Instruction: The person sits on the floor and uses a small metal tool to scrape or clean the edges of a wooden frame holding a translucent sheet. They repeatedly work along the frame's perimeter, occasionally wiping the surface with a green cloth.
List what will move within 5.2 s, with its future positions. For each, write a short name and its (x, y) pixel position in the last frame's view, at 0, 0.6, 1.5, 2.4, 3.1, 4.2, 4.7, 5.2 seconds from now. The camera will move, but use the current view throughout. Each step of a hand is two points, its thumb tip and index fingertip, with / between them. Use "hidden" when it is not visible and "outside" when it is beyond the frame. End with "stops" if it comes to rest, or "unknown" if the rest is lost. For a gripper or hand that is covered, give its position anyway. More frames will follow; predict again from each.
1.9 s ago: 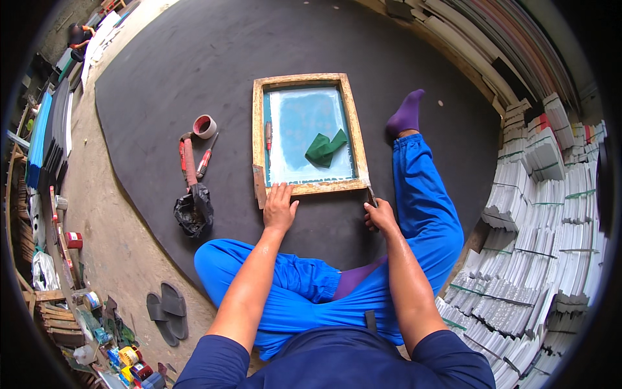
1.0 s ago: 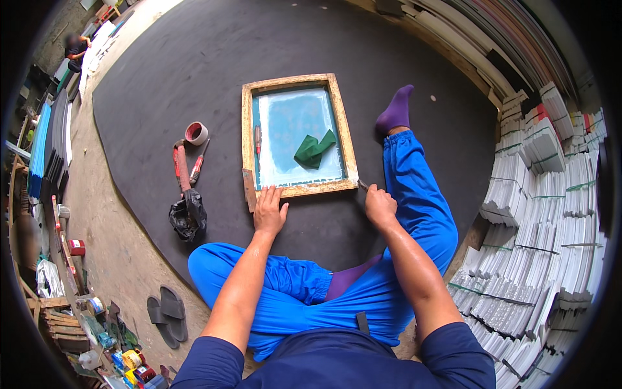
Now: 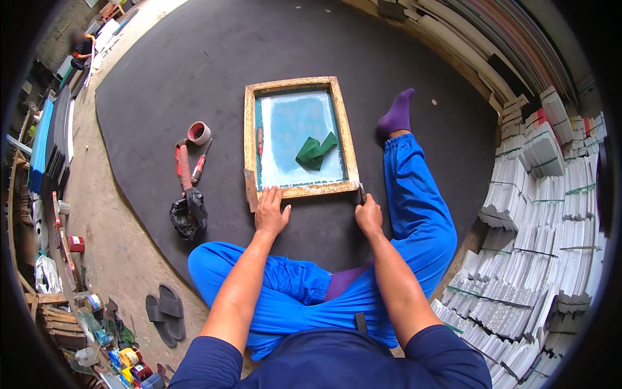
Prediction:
black-handled metal pliers: (363, 197) (325, 220) (364, 193) (361, 192) (361, 192) (363, 191) (362, 187) (364, 184)
left hand: (288, 206)/(281, 188) (311, 212)/(312, 208) (236, 209)/(233, 213) (296, 213)/(286, 213) (286, 200)/(282, 186) (297, 221)/(289, 221) (300, 203)/(296, 185) (300, 200)/(298, 186)
right hand: (362, 205)/(365, 200) (329, 231)/(327, 223) (362, 200)/(365, 206) (363, 198)/(366, 196) (360, 197)/(362, 194) (362, 200)/(367, 200) (371, 197)/(372, 199) (375, 193)/(374, 193)

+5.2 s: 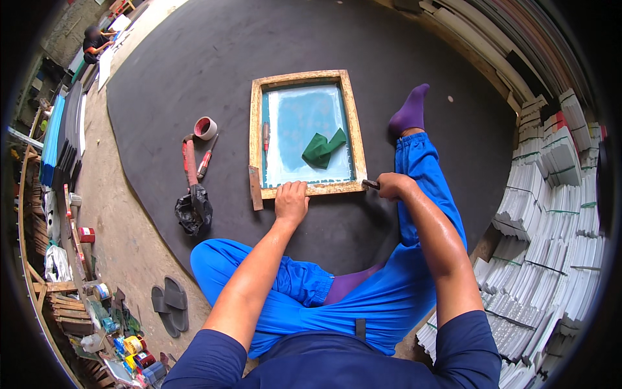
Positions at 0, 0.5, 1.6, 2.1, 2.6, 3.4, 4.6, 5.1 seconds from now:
black-handled metal pliers: (374, 185) (371, 183) (377, 184) (345, 214) (376, 195) stops
left hand: (307, 199)/(305, 184) (307, 199)/(305, 185) (306, 198)/(304, 184) (330, 213)/(330, 209) (306, 222)/(294, 223) (304, 201)/(299, 185) (301, 197)/(298, 189) (301, 196)/(299, 189)
right hand: (385, 194)/(384, 194) (381, 193)/(384, 195) (376, 193)/(378, 192) (347, 225)/(351, 223) (373, 206)/(379, 202) (381, 198)/(382, 196) stops

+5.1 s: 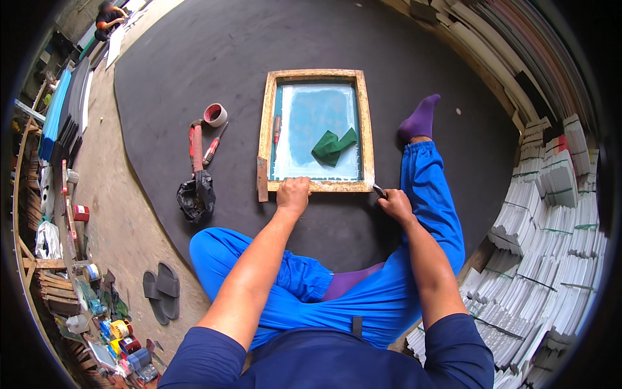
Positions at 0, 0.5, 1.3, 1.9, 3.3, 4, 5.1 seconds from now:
black-handled metal pliers: (382, 194) (388, 185) (331, 221) (331, 235) (374, 197) (371, 200) (377, 194)
left hand: (307, 192)/(305, 184) (309, 191)/(306, 183) (320, 216)/(319, 211) (307, 215)/(304, 216) (305, 192)/(305, 177) stops
right hand: (382, 199)/(384, 198) (380, 189)/(382, 196) (332, 230)/(336, 227) (326, 237)/(326, 238) (369, 200)/(373, 206) (363, 199)/(362, 203) (374, 201)/(379, 203)

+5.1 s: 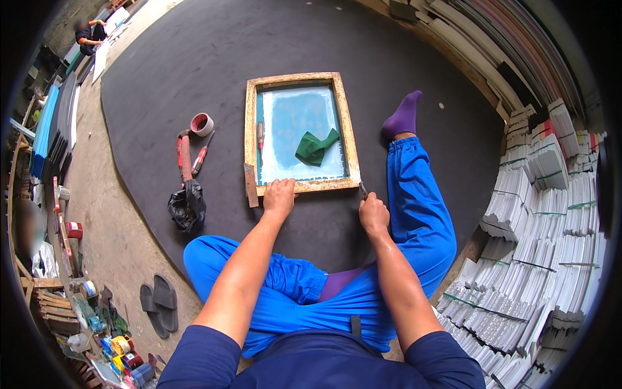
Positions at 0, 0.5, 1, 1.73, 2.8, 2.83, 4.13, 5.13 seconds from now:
black-handled metal pliers: (365, 194) (311, 228) (313, 236) (310, 233) (292, 181) (290, 180) (298, 183) (320, 213)
green cloth: (315, 148) (315, 148) (315, 148) (315, 148) (315, 148) (313, 148) (318, 206) (326, 222)
left hand: (294, 196)/(292, 181) (298, 221)/(300, 217) (298, 226)/(301, 224) (295, 222)/(297, 219) (286, 168)/(289, 183) (283, 167)/(286, 182) (298, 179)/(302, 189) (325, 210)/(324, 220)
right hand: (363, 200)/(368, 201) (315, 236)/(317, 230) (311, 246)/(316, 246) (307, 242)/(307, 240) (309, 166)/(315, 163) (312, 162)/(319, 154) (333, 197)/(336, 196) (321, 225)/(332, 216)

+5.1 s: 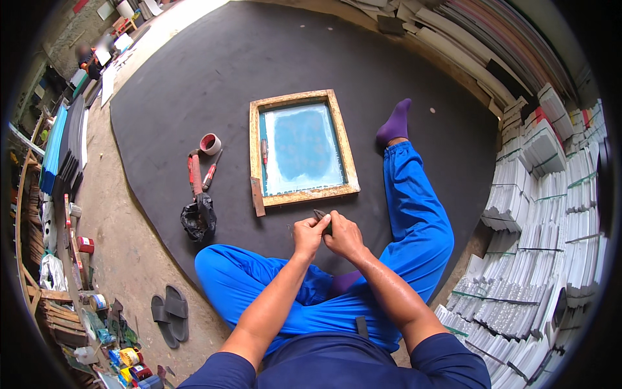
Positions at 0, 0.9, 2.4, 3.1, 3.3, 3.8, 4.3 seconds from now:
black-handled metal pliers: (322, 219) (304, 212) (353, 212) (356, 210) (356, 208) stops
green cloth: (328, 228) (347, 247) (307, 171) stops
left hand: (326, 215)/(326, 226) (292, 198)/(295, 210) (299, 210)/(291, 192) stops
right hand: (324, 230)/(333, 220) (331, 224)/(329, 228) (344, 217)/(344, 217) (348, 215)/(349, 218) (348, 211)/(349, 216) (357, 216)/(361, 222) (358, 209)/(364, 217)

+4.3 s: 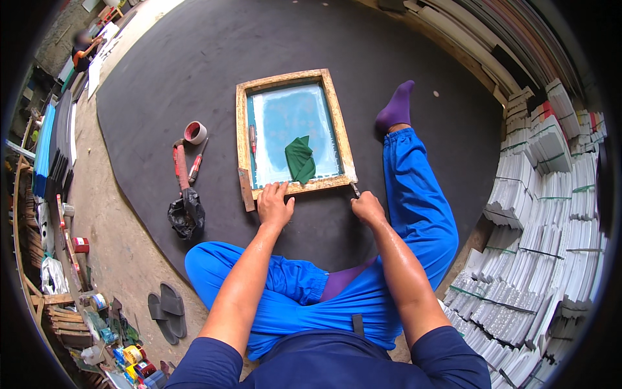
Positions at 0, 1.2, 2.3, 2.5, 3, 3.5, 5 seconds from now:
black-handled metal pliers: (358, 194) (316, 220) (350, 198) (350, 198) (359, 187) (356, 188) (349, 195)
left hand: (292, 200)/(285, 182) (301, 214)/(302, 204) (293, 226)/(282, 226) (294, 226)/(283, 226) (294, 203)/(286, 183) (316, 170)/(299, 160) (288, 219)/(282, 213)
right hand: (355, 199)/(362, 207) (314, 229)/(319, 233) (347, 187)/(337, 192) (347, 186)/(336, 192) (354, 190)/(357, 198) (353, 191)/(358, 196) (340, 201)/(343, 208)

